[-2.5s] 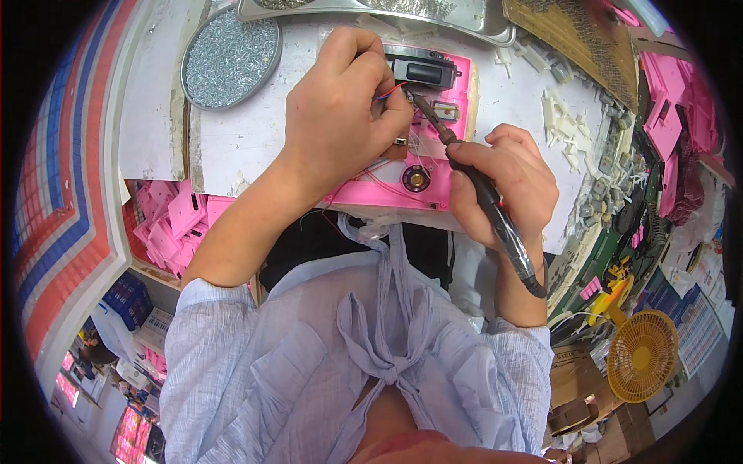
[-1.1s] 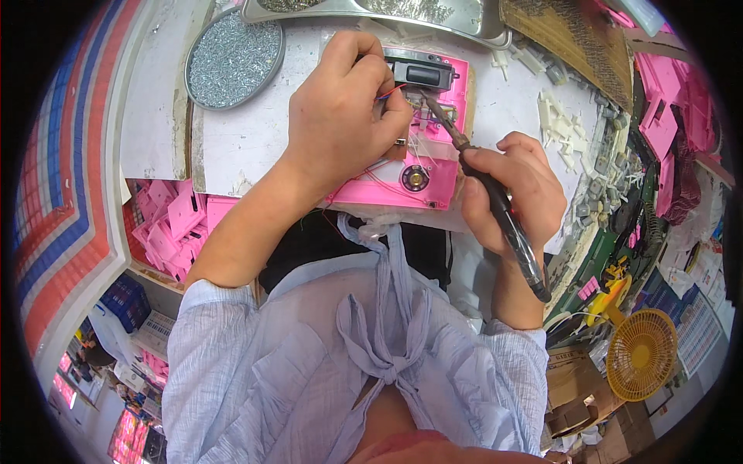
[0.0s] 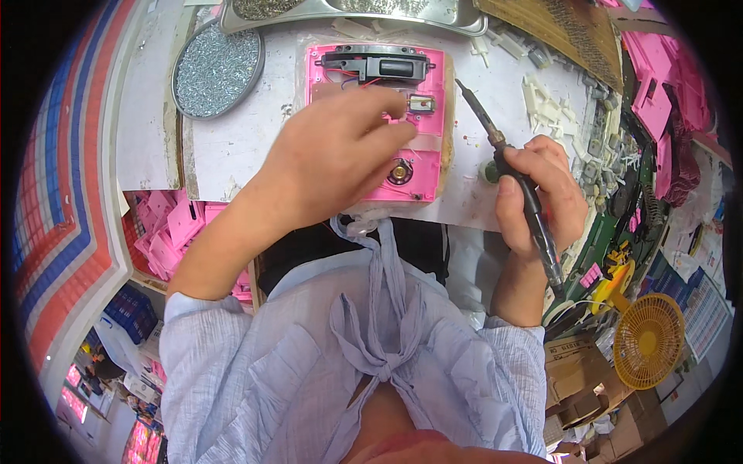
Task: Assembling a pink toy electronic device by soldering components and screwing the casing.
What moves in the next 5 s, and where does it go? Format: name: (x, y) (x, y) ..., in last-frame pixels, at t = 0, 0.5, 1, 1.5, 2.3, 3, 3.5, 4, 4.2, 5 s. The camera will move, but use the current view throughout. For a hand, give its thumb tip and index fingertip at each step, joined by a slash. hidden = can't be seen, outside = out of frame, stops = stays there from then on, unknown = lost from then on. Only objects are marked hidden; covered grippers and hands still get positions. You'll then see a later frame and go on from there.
black soldering iron: (521, 186) (482, 146) (515, 215) (493, 217) (515, 216) (500, 221) (509, 224) (499, 221) (495, 216) (646, 284)
left hand: (387, 147)/(402, 126) (395, 130)/(397, 122) (387, 155)/(396, 145) (382, 156)/(392, 145) (383, 157)/(390, 147) (386, 163)/(398, 153) (384, 163)/(399, 151) (383, 161)/(397, 149) (384, 164)/(398, 150) (374, 153)/(382, 147)
right hand: (499, 170)/(511, 149) (446, 146)/(468, 97) (495, 207)/(504, 189) (471, 211)/(475, 194) (497, 214)/(505, 194) (477, 214)/(482, 198) (488, 219)/(497, 200) (475, 214)/(481, 197) (473, 209)/(478, 191) (651, 287)/(652, 286)

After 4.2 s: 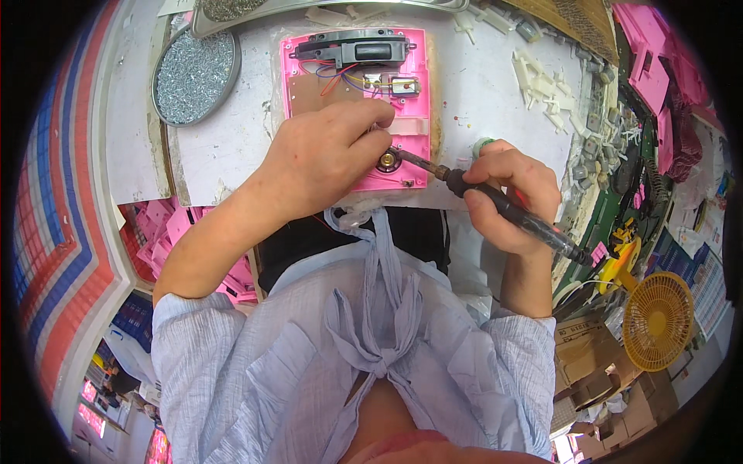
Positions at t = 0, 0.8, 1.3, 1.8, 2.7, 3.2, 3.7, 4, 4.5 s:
black soldering iron: (491, 200) (653, 264) hidden hidden hidden hidden hidden hidden hidden
pink plastic casing cover: hidden hidden hidden hidden hidden (648, 43) hidden (547, 106) (372, 108)
left hand: (372, 152)/(384, 137) (360, 142)/(368, 135) (329, 150)/(347, 127) (350, 162)/(374, 133) (376, 106)/(387, 76) (389, 72)/(403, 44) (400, 57)/(405, 29) (429, 105)/(455, 28) (341, 125)/(296, 45)
right hand: (467, 193)/(470, 174) (658, 267)/(660, 266) (654, 221)/(648, 209) (430, 93)/(446, 89) (413, 130)/(424, 124) (644, 54)/(659, 57) unknown

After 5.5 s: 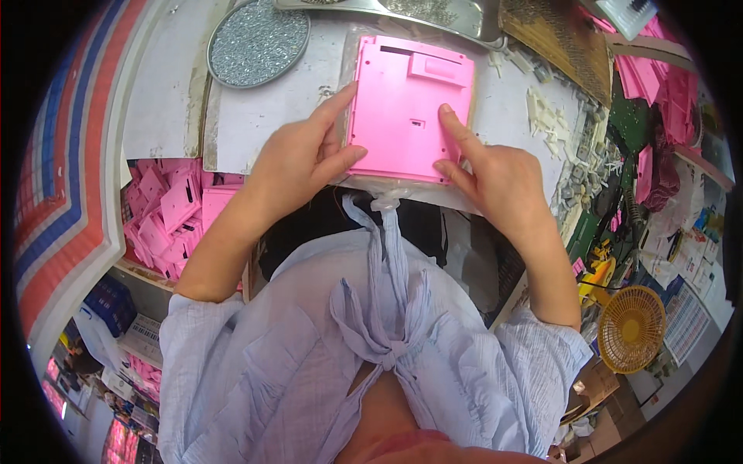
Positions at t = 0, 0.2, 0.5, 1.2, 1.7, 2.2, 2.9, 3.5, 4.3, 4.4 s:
left hand: (356, 151)/(355, 96) (281, 69)/(274, 46) (255, 51)/(247, 51) (239, 41)/(231, 50) (369, 63)/(339, 68) (371, 62)/(341, 69) (397, 82)/(388, 93) (416, 99)/(416, 93) (406, 88)/(414, 76) (298, 38)/(292, 28)
right hand: (443, 165)/(444, 108) (446, 159)/(449, 123) (310, 49)/(303, 39) (264, 14)/(266, 6) (465, 60)/(470, 57) (475, 59)/(477, 54) (459, 110)/(469, 98) (471, 61)/(472, 53) (485, 57)/(484, 39) (449, 30)/(446, 18)

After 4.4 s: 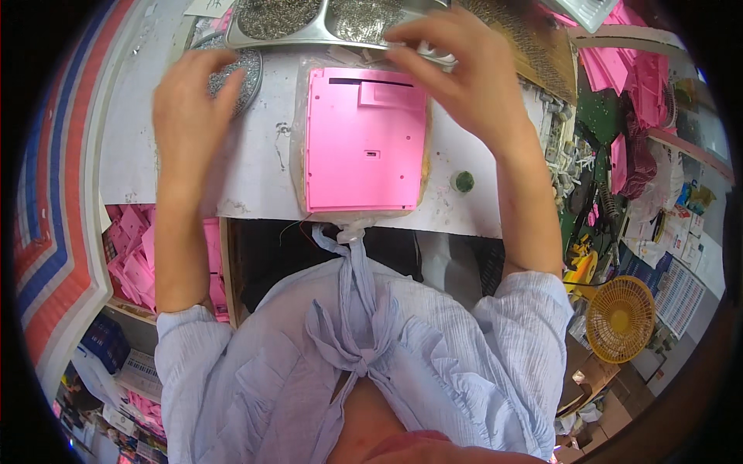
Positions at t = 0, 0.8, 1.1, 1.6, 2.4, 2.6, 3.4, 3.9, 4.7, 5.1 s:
gray electric screwdriver: hidden hidden hidden hidden hidden hidden (535, 203) (576, 224) (569, 227) (562, 238)
left hand: (251, 76)/(245, 67) (201, 75)/(190, 83) (235, 118)/(226, 125) (300, 156)/(285, 160) (311, 184)/(302, 187) (347, 189)/(351, 183) (351, 181)/(346, 167) (202, 94)/(197, 94) (182, 87)/(180, 84) (186, 89)/(182, 86)
right hand: (396, 54)/(392, 41) (239, 50)/(243, 37) (400, 138)/(407, 129) (411, 186)/(418, 178) (579, 46)/(608, 32) unknown

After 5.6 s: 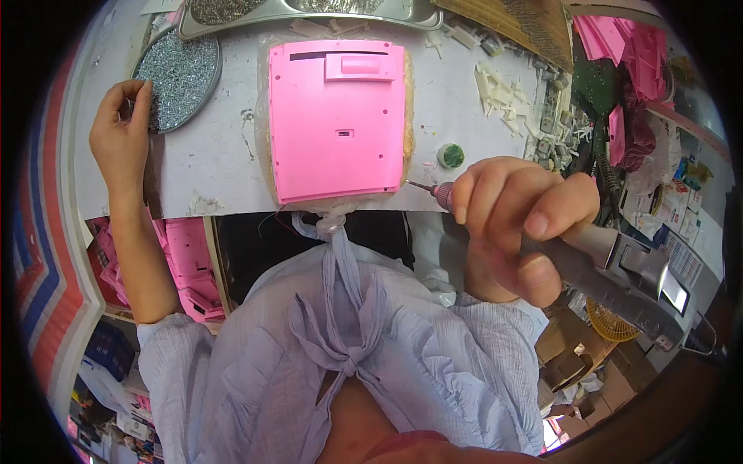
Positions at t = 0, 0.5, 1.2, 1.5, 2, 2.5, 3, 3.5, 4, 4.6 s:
gray electric screwdriver: (575, 258) (575, 242) (575, 244) (587, 251) (590, 259) (590, 274) (580, 247) (549, 261) (577, 233) (552, 253)
left hand: (145, 87)/(143, 86) (258, 137)/(255, 127) (357, 173)/(363, 162) (373, 163)/(381, 153) (359, 196)/(365, 180) (379, 203)/(388, 189) (338, 186)/(343, 172) (338, 182)/(333, 173) (302, 192)/(299, 174) (337, 139)/(348, 127)
right hand: (517, 282)/(542, 224) (517, 266)/(537, 203) (516, 266)/(541, 197) (549, 290)/(571, 220) (551, 306)/(580, 236) (555, 335)/(584, 275) (534, 302)/(547, 241) (479, 276)/(494, 228) (526, 271)/(546, 222) (490, 275)/(510, 233)

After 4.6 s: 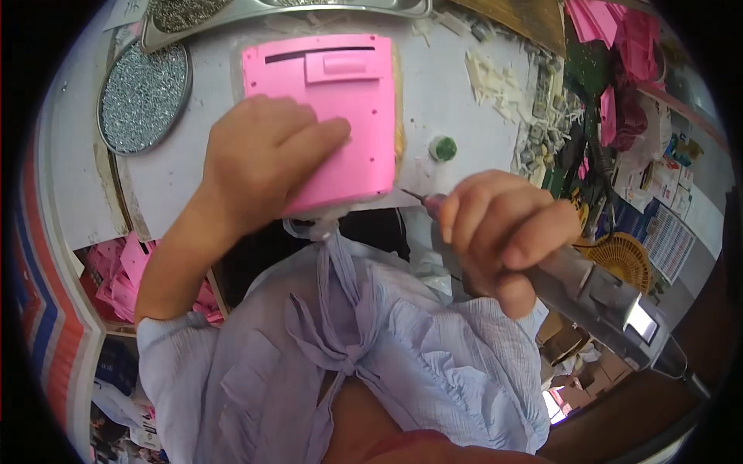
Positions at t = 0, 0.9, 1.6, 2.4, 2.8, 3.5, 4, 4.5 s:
gray electric screwdriver: (557, 276) (514, 279) (563, 172) (571, 249) (569, 230) (588, 346) (580, 325) outside
left hand: (326, 146)/(336, 134) (333, 140)/(339, 129) (332, 141)/(338, 128) (340, 135)/(343, 124) (338, 136)/(333, 129) (303, 162)/(304, 154) (294, 164)/(289, 152) (200, 143)/(205, 120)
right hand: (495, 297)/(516, 256) (418, 282)/(451, 235) (435, 154)/(472, 138) (496, 277)/(493, 216) (461, 267)/(463, 200) (539, 424)/(511, 317) (539, 431)/(522, 287) outside

